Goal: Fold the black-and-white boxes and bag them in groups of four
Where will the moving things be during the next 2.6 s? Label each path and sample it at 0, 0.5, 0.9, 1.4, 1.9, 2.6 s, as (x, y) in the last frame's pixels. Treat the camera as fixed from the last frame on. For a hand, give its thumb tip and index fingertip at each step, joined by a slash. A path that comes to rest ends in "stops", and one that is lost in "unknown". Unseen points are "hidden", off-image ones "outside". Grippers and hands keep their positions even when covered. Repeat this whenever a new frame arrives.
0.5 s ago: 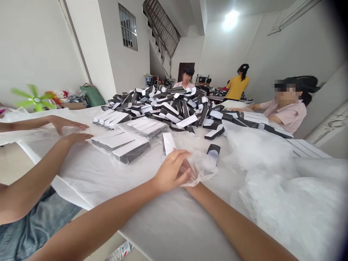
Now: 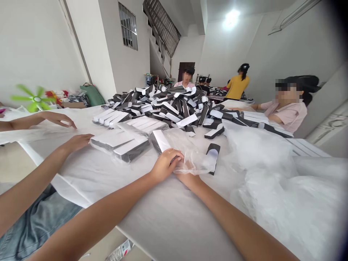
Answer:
clear plastic bag: (188, 152) (186, 151) (182, 150) (181, 149) (175, 164) (175, 164)
black-and-white box piece: hidden hidden hidden hidden (170, 138) (174, 148)
left hand: (179, 157)/(184, 159) (180, 160)/(182, 161) (179, 159)/(187, 148) (177, 160)/(186, 157) (168, 140)/(175, 141) (170, 144)/(175, 156)

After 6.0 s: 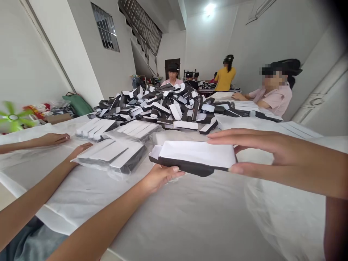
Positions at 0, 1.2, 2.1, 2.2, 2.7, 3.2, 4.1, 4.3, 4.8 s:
clear plastic bag: (174, 136) (174, 136) (174, 136) (174, 136) (174, 136) (174, 136) (183, 153) (183, 156) (178, 152)
black-and-white box piece: (182, 166) (182, 160) (179, 161) (175, 151) (161, 135) (161, 130) (199, 205) (193, 177) (175, 152)
black-and-white box piece: (197, 154) (184, 150) (185, 153) (182, 145) (170, 131) (169, 119) (203, 186) (197, 165) (174, 144)
left hand: (179, 168)/(180, 153) (148, 143)/(180, 144) (163, 157)/(178, 146) (166, 159)/(177, 143) (177, 163)/(173, 140) (179, 171)/(173, 142) (166, 153)/(172, 147) (168, 157)/(176, 146) (179, 168)/(190, 159)
right hand: (231, 163)/(213, 140) (212, 157)/(197, 145) (209, 150)/(197, 144) (198, 146)/(190, 142) (174, 162)/(177, 134) (183, 138)/(181, 118) (235, 229)/(221, 190) (212, 199)/(210, 171) (181, 169)/(176, 165)

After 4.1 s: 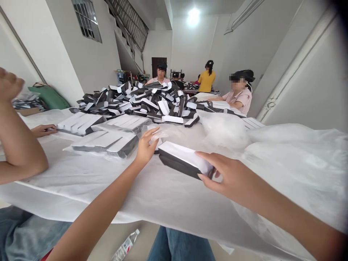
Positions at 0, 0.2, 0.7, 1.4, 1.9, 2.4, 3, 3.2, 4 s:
clear plastic bag: (171, 136) (171, 139) (167, 136) (164, 140) (166, 139) (165, 139) (168, 157) stops
black-and-white box piece: (183, 167) (179, 153) (164, 139) (163, 146) (163, 146) (163, 146) hidden hidden hidden
black-and-white box piece: (186, 158) (182, 147) (164, 134) (161, 131) stops
black-and-white box piece: hidden hidden hidden hidden hidden hidden (149, 138) (151, 139) (153, 132)
black-and-white box piece: hidden hidden hidden hidden hidden hidden (156, 125) (164, 125) (170, 135)
left hand: (158, 137)/(163, 133) (160, 140)/(166, 132) (169, 149)/(177, 142) (176, 160)/(178, 158) (174, 156)/(178, 153) (173, 157)/(178, 153) (165, 143)/(164, 137) (166, 145)/(166, 136) (156, 136)/(158, 129)
right hand: (204, 175)/(196, 155) (192, 165)/(190, 147) (170, 152)/(165, 150) (180, 115)/(172, 115) (162, 124)/(157, 119) (158, 118)/(158, 118) (158, 139)/(153, 138) (172, 139)/(160, 133) (173, 144)/(175, 134)

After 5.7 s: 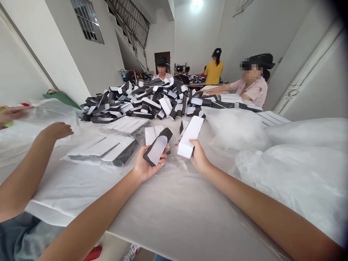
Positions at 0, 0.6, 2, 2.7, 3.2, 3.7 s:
clear plastic bag: (173, 151) (173, 151) (173, 151) (167, 150) (168, 138) (168, 139)
black-and-white box piece: (158, 147) (169, 152) (158, 146) (166, 117) (190, 179) (173, 168)
black-and-white box piece: (190, 136) (179, 136) (165, 138) (173, 108) (196, 168) (177, 160)
left hand: (153, 146)/(164, 142) (167, 151)/(177, 149) (164, 150)/(168, 141) (172, 165)/(175, 166) (165, 131)/(166, 134) (162, 133)/(164, 135)
right hand: (188, 140)/(181, 140) (184, 141)/(177, 142) (170, 156)/(168, 139) (182, 130)/(180, 106) (214, 200)/(203, 165) (185, 189)/(180, 162)

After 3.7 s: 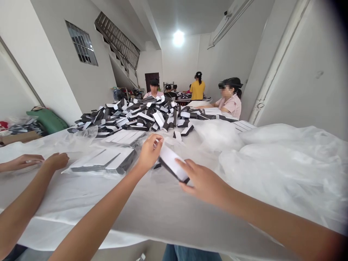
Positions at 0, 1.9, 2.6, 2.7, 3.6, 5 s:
clear plastic bag: (166, 145) (163, 150) (167, 147) (166, 147) (159, 150) (165, 163)
black-and-white box piece: (174, 161) (164, 142) stops
black-and-white box piece: hidden hidden hidden hidden (172, 130) (158, 144)
left hand: (162, 139)/(163, 142) (174, 171)/(178, 164) (168, 168)/(173, 165) (168, 168)/(173, 164) (167, 172)/(172, 168) (150, 147)/(151, 145)
right hand: (182, 183)/(176, 162) (175, 160)/(172, 161) unknown

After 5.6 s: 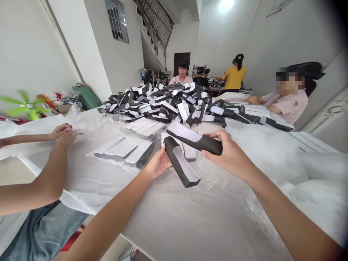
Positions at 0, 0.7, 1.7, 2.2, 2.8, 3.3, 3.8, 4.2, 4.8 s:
clear plastic bag: (201, 174) (201, 174) (201, 174) (201, 174) (201, 174) (194, 162) (189, 149) (197, 155) (192, 156)
black-and-white box piece: (182, 162) (185, 159) (181, 157) (178, 153) (177, 154) (198, 122) (188, 256) (201, 198) hidden
black-and-white box piece: (195, 138) (187, 141) (187, 147) (186, 144) (183, 148) (207, 113) (183, 223) (207, 188) (203, 148)
left hand: (166, 143)/(177, 143) (169, 147)/(174, 144) (168, 147)/(173, 143) (177, 157)/(181, 149) (187, 169)/(189, 160) (191, 189)/(196, 162) (176, 152)/(181, 156) (190, 145)/(194, 141) (212, 168)/(216, 166)
right hand: (203, 150)/(206, 137) (198, 156)/(194, 143) (196, 160)/(194, 146) (190, 159)/(191, 145) (189, 163)/(187, 144) (215, 143)/(212, 121) (257, 251)/(203, 192) (226, 224)/(213, 190) (208, 172)/(207, 162)

